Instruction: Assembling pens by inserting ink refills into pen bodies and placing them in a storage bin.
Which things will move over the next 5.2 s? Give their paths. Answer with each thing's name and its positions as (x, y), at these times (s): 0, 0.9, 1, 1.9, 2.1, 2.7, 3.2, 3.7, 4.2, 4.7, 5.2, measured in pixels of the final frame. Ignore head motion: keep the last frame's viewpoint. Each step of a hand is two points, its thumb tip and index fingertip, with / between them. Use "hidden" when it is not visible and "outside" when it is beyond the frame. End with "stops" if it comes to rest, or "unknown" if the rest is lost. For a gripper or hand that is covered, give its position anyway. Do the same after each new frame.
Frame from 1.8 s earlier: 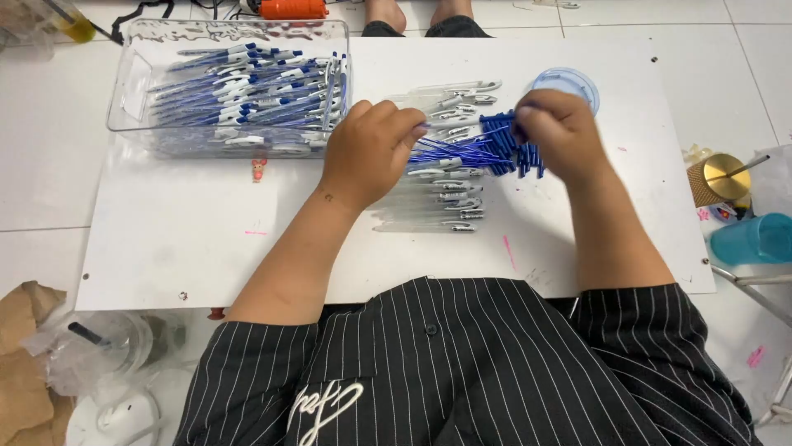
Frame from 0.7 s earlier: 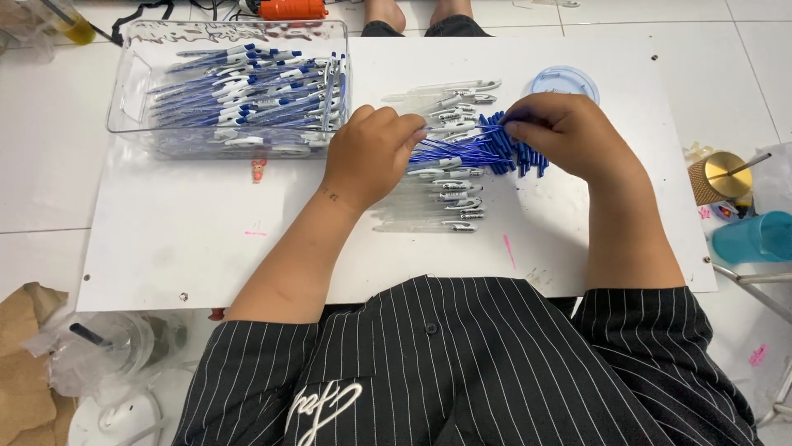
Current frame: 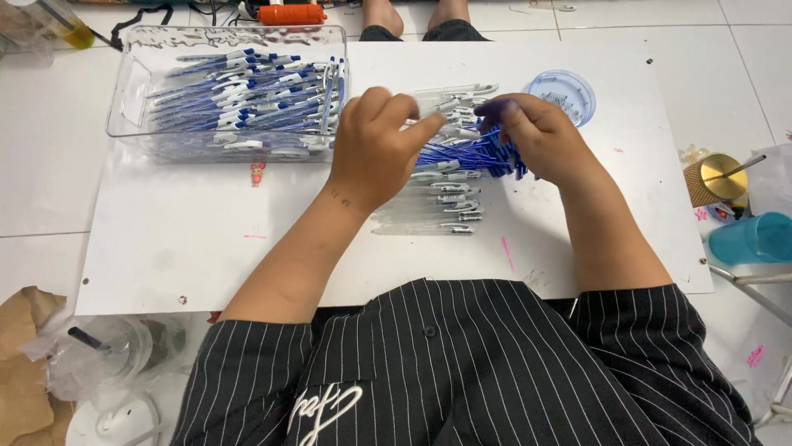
clear pen with white clip: hidden hidden hidden hidden (289, 18) (432, 106) (438, 114) (405, 97) (413, 93) (432, 128) (442, 131)
blue pen plunger: hidden hidden hidden hidden hidden hidden hidden (540, 88) (524, 100) (527, 101) hidden
blue ink refill: hidden hidden hidden hidden hidden hidden hidden (476, 90) (456, 110) (448, 123) hidden
left hand: (413, 118)/(440, 118) (398, 117)/(413, 121) (403, 120)/(409, 125) (248, 79)/(258, 67) (261, 46)/(261, 32) (407, 120)/(419, 103) (414, 119)/(426, 112) (382, 103)/(391, 94) (396, 101)/(397, 98) (419, 132)/(419, 132) (423, 125)/(433, 124)
right hand: (504, 106)/(480, 113) (561, 86)/(546, 82) (561, 89)/(546, 82) (572, 85)/(567, 78) (557, 80)/(548, 69) (500, 108)/(492, 104) (503, 105)/(494, 119) (571, 85)/(562, 102) (555, 91)/(545, 98) (559, 98)/(552, 109) (521, 108)/(514, 113)

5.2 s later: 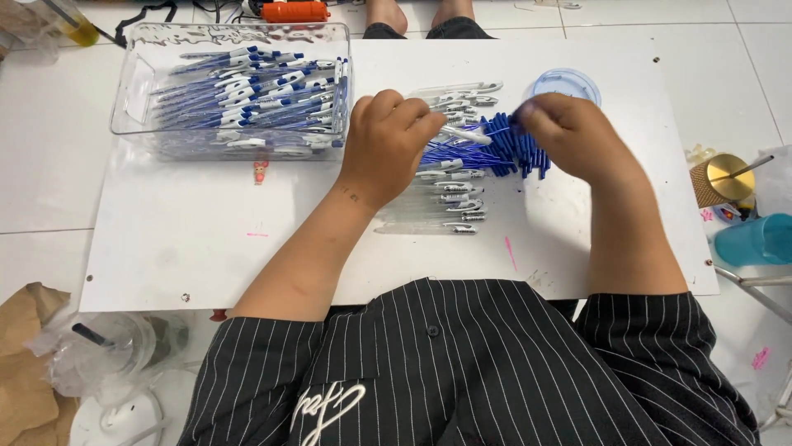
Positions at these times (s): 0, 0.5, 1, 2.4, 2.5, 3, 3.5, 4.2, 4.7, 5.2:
clear pen with white clip: (445, 130) (466, 113) hidden hidden hidden hidden hidden hidden hidden hidden
clear pen with white clip: hidden hidden hidden (264, 57) (284, 45) (438, 113) (439, 112) (416, 101) (433, 121) (434, 120)
blue pen plunger: hidden hidden hidden hidden hidden hidden (493, 108) (564, 88) (560, 109) (508, 131)
left hand: (426, 124)/(437, 123) (461, 92)/(467, 100) (421, 112)/(413, 113) (241, 72)/(247, 67) (253, 61)/(256, 51) (416, 115)/(417, 113) (413, 112)/(417, 110) (390, 107)/(391, 116) (417, 120)/(414, 128) (417, 119)/(418, 115)
right hand: (526, 107)/(518, 112) (514, 92)/(512, 129) (550, 86)/(551, 91) (565, 78)/(563, 77) (548, 82)/(545, 80) (501, 108)/(495, 105) (516, 98)/(503, 116) (606, 86)/(588, 107) (563, 119)/(564, 136) (516, 140)/(511, 123)

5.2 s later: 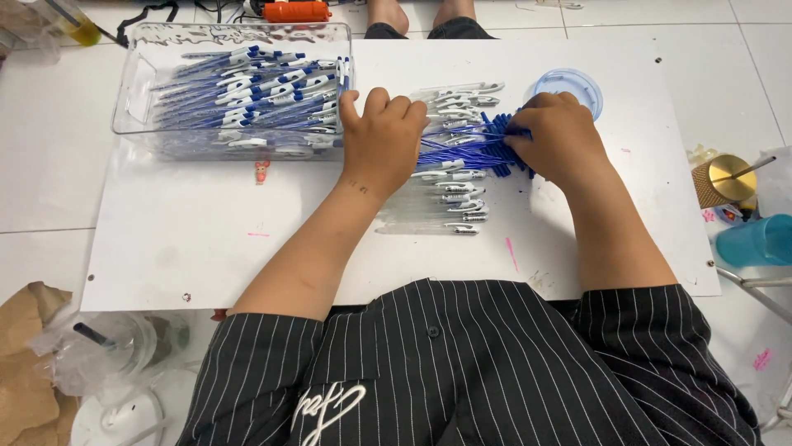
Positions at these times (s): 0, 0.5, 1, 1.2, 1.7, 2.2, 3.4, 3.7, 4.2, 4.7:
clear pen with white clip: (436, 120) (441, 131) (447, 143) (447, 149) hidden hidden hidden hidden hidden hidden
clear pen with white clip: hidden hidden hidden hidden hidden (300, 77) (422, 106) (419, 107) (442, 104) (440, 141)
blue pen plunger: hidden hidden hidden hidden hidden hidden (551, 82) (596, 67) (512, 106) (527, 111)
blue ink refill: hidden hidden hidden hidden hidden hidden (492, 91) (520, 74) (457, 119) (461, 143)
left hand: (418, 119)/(419, 116) (440, 150)/(437, 149) (455, 147)/(459, 142) (449, 137)/(445, 123) (316, 83)/(296, 105) (290, 86)/(289, 91) (400, 119)/(398, 114) (403, 121)/(402, 113) (425, 129)/(420, 115) (419, 155)/(421, 144)
right hand: (517, 141)/(512, 124) (503, 136)/(496, 122) (462, 160)/(455, 133) (463, 150)/(459, 138) (555, 87)/(563, 91) (567, 77)/(570, 82) (583, 75)/(576, 94) (634, 63)/(631, 84) (543, 91)/(537, 113) (544, 131)/(547, 122)

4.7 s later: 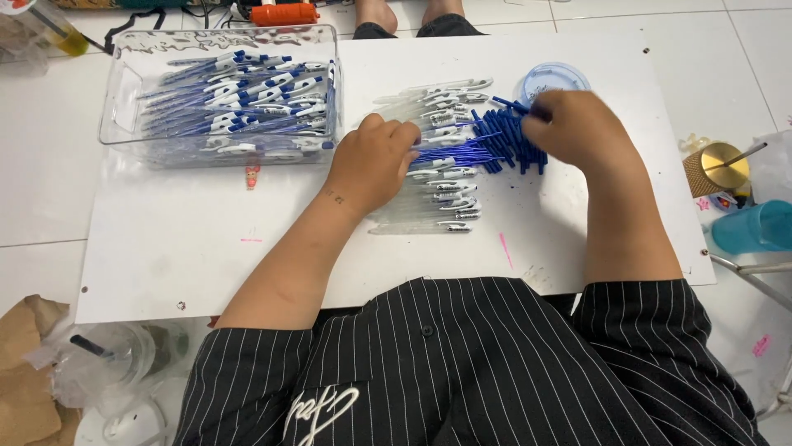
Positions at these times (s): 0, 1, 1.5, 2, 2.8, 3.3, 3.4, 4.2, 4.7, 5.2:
clear pen with white clip: hidden hidden hidden hidden (397, 102) (433, 147) (432, 139) (401, 131) (435, 132) (435, 145)
blue pen plunger: hidden hidden hidden hidden hidden hidden hidden (546, 105) (512, 104) (506, 103)
blue ink refill: hidden hidden hidden hidden hidden hidden hidden (481, 126) (455, 127) hidden
left hand: (410, 155)/(412, 144) (428, 126)/(434, 135) (412, 142)/(404, 152) (408, 109)/(399, 105) (398, 109)/(410, 92) (434, 155)/(437, 141) (429, 149)/(434, 134) (401, 140)/(403, 130) (414, 148)/(421, 133) (417, 142)/(434, 145)
right hand: (534, 126)/(538, 117) (462, 120)/(453, 162) (532, 75)/(536, 102) (555, 64)/(561, 81) (496, 104)/(493, 92) (465, 136)/(470, 160) (464, 130)/(469, 157) (569, 87)/(567, 109) (529, 114)/(522, 112) (522, 103)/(526, 112)

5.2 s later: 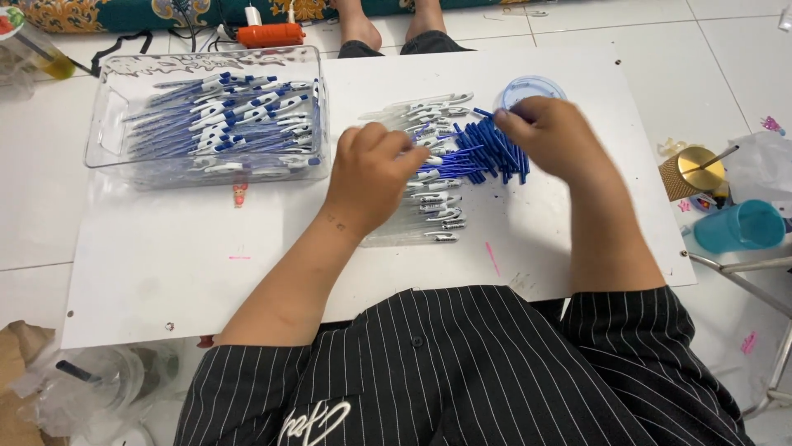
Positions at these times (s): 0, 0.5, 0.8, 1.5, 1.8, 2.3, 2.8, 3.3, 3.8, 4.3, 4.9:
clear pen with white clip: (421, 157) (434, 147) (412, 148) hidden hidden hidden hidden hidden hidden hidden hidden
clear pen with white clip: hidden hidden hidden hidden hidden hidden hidden (405, 112) (419, 143) (395, 129) (417, 148)
blue pen plunger: hidden hidden hidden hidden hidden hidden hidden hidden (462, 137) (498, 116) hidden
left hand: (403, 155)/(419, 157) (432, 147)/(437, 159) (415, 160)/(407, 135) (412, 148)/(418, 125) (414, 145)/(413, 118) (269, 125)/(265, 120) (282, 135)/(277, 137) (380, 127)/(384, 114) (401, 145)/(403, 140) (382, 139)/(383, 130) (391, 140)/(406, 145)
right hand: (503, 114)/(508, 123) (462, 114)/(453, 165) (507, 90)/(515, 105) (516, 88)/(516, 85) (519, 87)/(519, 82) (520, 95)/(520, 88) (509, 109)/(511, 95) (472, 113)/(466, 100) (468, 126)/(459, 135) (519, 124)/(519, 112) (455, 165)/(447, 148)

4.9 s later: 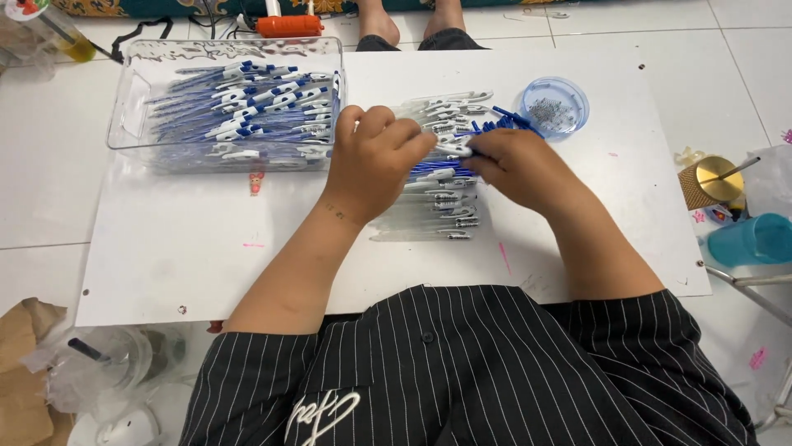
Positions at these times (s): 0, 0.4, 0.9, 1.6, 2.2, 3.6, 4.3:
clear pen with white clip: (436, 146) (400, 111) (430, 128) hidden hidden hidden hidden
clear pen with white clip: hidden hidden hidden hidden hidden (431, 137) (418, 126)
blue pen plunger: hidden hidden hidden hidden hidden (477, 129) (528, 104)
left hand: (410, 137)/(426, 142) (375, 112)/(383, 106) (412, 128)/(418, 125) (413, 106)/(406, 106) (340, 101)/(315, 127) (410, 141)/(424, 136) (398, 135)/(410, 124)
right hand: (472, 165)/(466, 147) (508, 139)/(500, 123) (468, 147)/(463, 121) (550, 88)/(550, 84) (543, 99)/(549, 95) (488, 130)/(477, 132) (554, 88)/(549, 110)

